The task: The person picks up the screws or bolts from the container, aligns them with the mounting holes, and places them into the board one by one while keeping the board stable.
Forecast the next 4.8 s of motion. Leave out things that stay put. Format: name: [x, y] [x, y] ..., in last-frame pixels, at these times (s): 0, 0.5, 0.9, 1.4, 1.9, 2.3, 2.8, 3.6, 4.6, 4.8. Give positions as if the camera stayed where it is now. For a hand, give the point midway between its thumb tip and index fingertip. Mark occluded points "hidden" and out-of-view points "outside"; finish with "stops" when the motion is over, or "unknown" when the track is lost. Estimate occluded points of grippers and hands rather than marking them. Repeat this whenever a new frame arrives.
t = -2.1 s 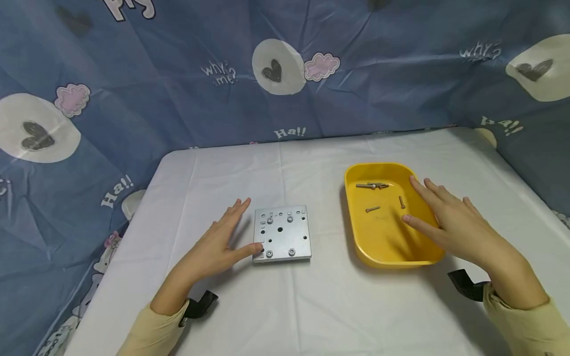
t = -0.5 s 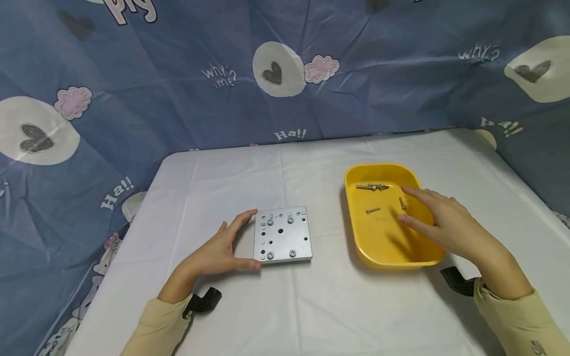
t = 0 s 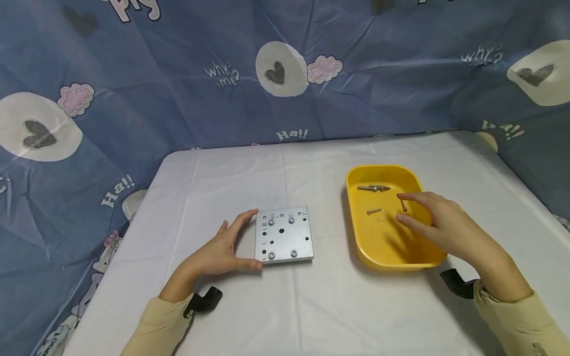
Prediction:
small silver screw: [374, 211] [374, 211] [374, 211] [374, 211] [371, 212] [368, 212] [361, 219] hidden [366, 208] [366, 208]
right hand: [390, 207] [378, 213] [373, 213] [362, 217] [361, 220] [366, 223] [362, 219] [353, 219] [368, 212] [368, 211]

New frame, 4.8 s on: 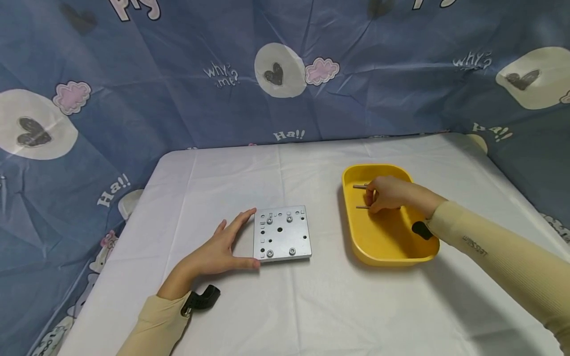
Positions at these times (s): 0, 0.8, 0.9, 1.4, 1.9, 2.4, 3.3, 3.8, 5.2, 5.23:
small silver screw: [362, 207] [363, 208] [363, 207] [363, 207] [365, 196] [366, 184] [349, 179] [339, 180] [310, 192] [309, 192]
right hand: [364, 210] [364, 210] [363, 210] [362, 207] [365, 196] [364, 186] [348, 179] [339, 179] [306, 188] [305, 188]

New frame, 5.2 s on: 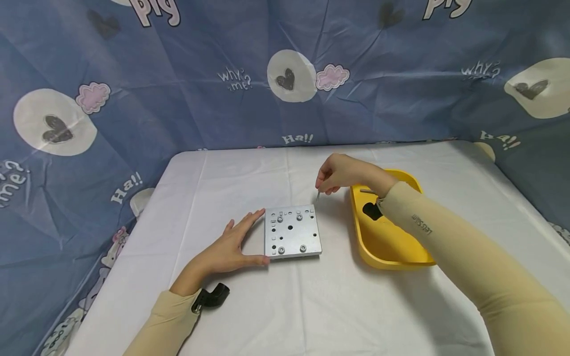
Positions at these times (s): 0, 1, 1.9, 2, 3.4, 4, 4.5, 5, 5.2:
small silver screw: [318, 194] [307, 205] [307, 206] [307, 206] [307, 211] stops
right hand: [314, 191] [302, 200] [300, 201] [299, 202] [304, 199] [315, 191] [329, 183] [347, 181] [352, 182]

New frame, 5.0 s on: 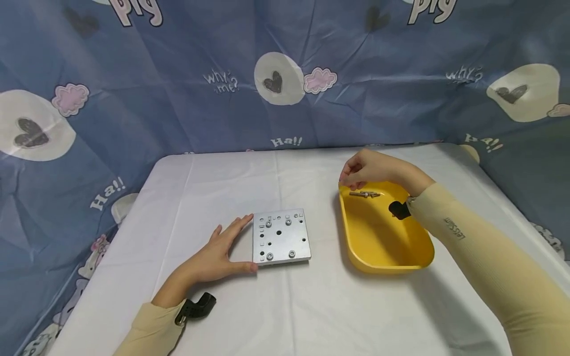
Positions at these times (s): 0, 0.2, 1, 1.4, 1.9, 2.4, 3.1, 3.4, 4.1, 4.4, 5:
small silver screw: hidden [394, 211] [394, 211] [394, 211] [394, 211] [394, 211] hidden hidden [379, 209] stops
right hand: [336, 185] [342, 185] [354, 186] [359, 193] [366, 196] [378, 199] [385, 206] [384, 205] [380, 210] stops

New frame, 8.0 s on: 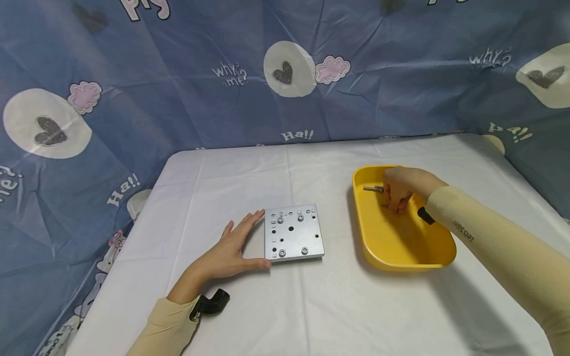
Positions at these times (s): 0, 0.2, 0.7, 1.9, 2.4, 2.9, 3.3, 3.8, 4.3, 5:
small silver screw: hidden hidden [380, 209] [382, 206] [383, 205] [382, 200] [377, 195] [367, 189] [346, 194] [319, 208]
right hand: [386, 209] [385, 210] [383, 211] [383, 206] [380, 202] [376, 196] [372, 191] [362, 186] [340, 191] [317, 204]

